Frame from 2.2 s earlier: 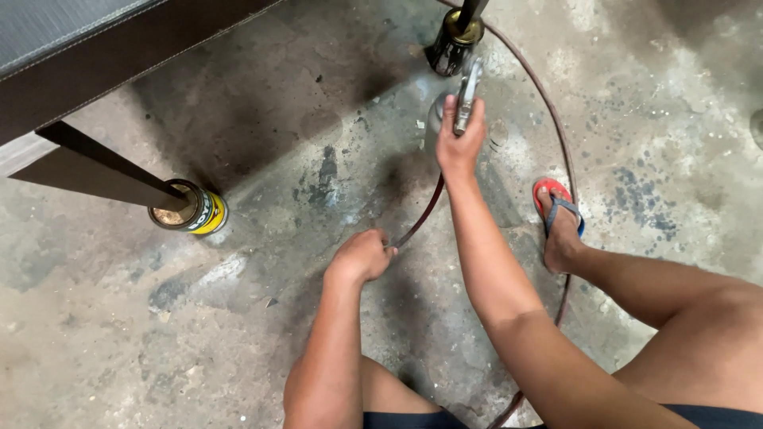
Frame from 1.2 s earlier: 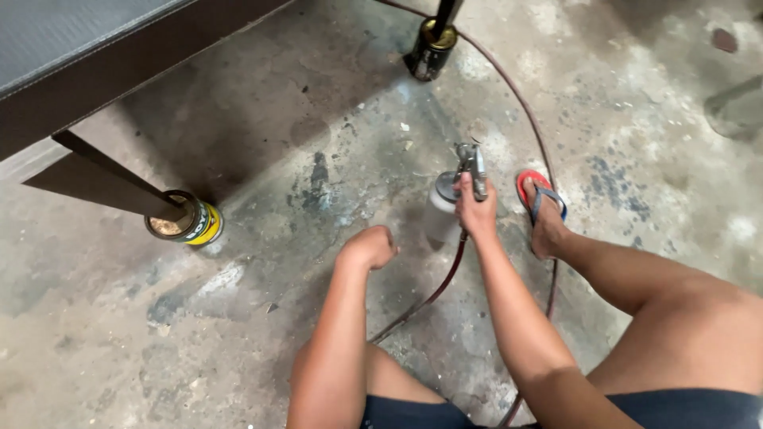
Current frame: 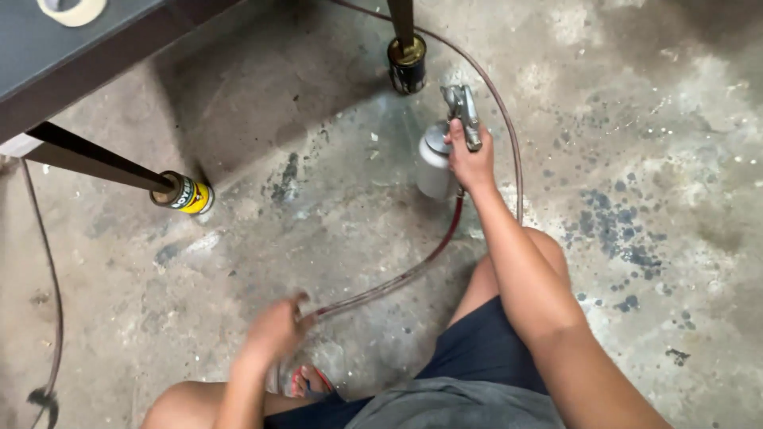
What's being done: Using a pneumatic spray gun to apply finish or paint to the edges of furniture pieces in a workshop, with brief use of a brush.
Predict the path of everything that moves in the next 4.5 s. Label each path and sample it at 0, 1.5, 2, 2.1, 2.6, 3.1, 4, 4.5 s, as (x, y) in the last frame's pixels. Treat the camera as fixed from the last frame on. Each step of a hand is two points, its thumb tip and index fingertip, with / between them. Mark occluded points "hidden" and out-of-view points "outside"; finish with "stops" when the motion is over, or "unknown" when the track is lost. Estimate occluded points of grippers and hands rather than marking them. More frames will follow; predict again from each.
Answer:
metal spray gun with paint cup: (451, 135) (471, 113) (468, 114) (467, 114) (466, 119) (470, 138) (372, 184) (260, 219)
dark red air hose: (376, 292) (402, 268) (403, 275) (401, 273) (398, 274) (399, 288) (391, 306) (290, 325)
left hand: (317, 317)/(307, 301) (368, 353)/(360, 343) (367, 352)/(359, 344) (368, 352)/(359, 344) (369, 350)/(360, 343) (374, 345)/(365, 338) (365, 320)/(362, 306) (369, 360)/(370, 340)
right hand: (454, 120)/(452, 133) (481, 112)/(464, 110) (472, 115)/(457, 112) (476, 112)/(460, 106) (476, 109)/(460, 115) (478, 117)/(466, 129) (355, 200)/(368, 195) (259, 240)/(266, 217)

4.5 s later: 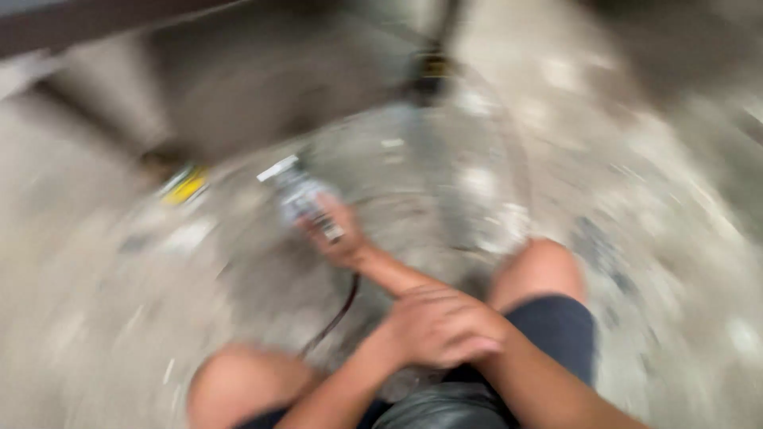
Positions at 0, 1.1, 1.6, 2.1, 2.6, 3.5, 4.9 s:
metal spray gun with paint cup: (304, 200) (186, 235) (165, 238) (202, 245) (224, 247) (242, 237) (195, 220)
dark red air hose: (334, 322) outside outside outside outside outside outside
left hand: (497, 343)/(483, 325) (491, 313)/(478, 295) (480, 327)/(462, 303) (481, 315)/(468, 291) (482, 313)/(471, 293) (482, 316)/(466, 298) (481, 323)/(466, 300)
right hand: (303, 224)/(308, 200) (190, 256)/(195, 236) (165, 262)/(176, 238) (196, 266)/(203, 247) (217, 263)/(224, 239) (237, 246)/(246, 239) (199, 226)/(205, 217)

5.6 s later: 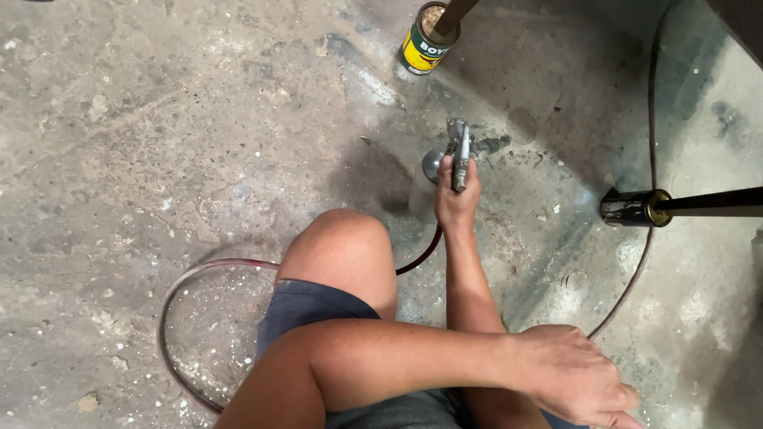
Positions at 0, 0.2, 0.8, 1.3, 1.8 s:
metal spray gun with paint cup: (451, 160) (447, 157) (443, 169) (470, 160) (480, 260)
dark red air hose: (253, 262) (252, 262) (252, 262) (252, 261) (223, 293)
left hand: outside/(597, 400) (632, 427)/(600, 398) (636, 422)/(603, 392) outside/(595, 398) (619, 405)/(572, 365)
right hand: (446, 160)/(445, 160) (441, 158)/(441, 162) (437, 164)/(438, 172) (463, 170)/(469, 151) (475, 254)/(468, 254)

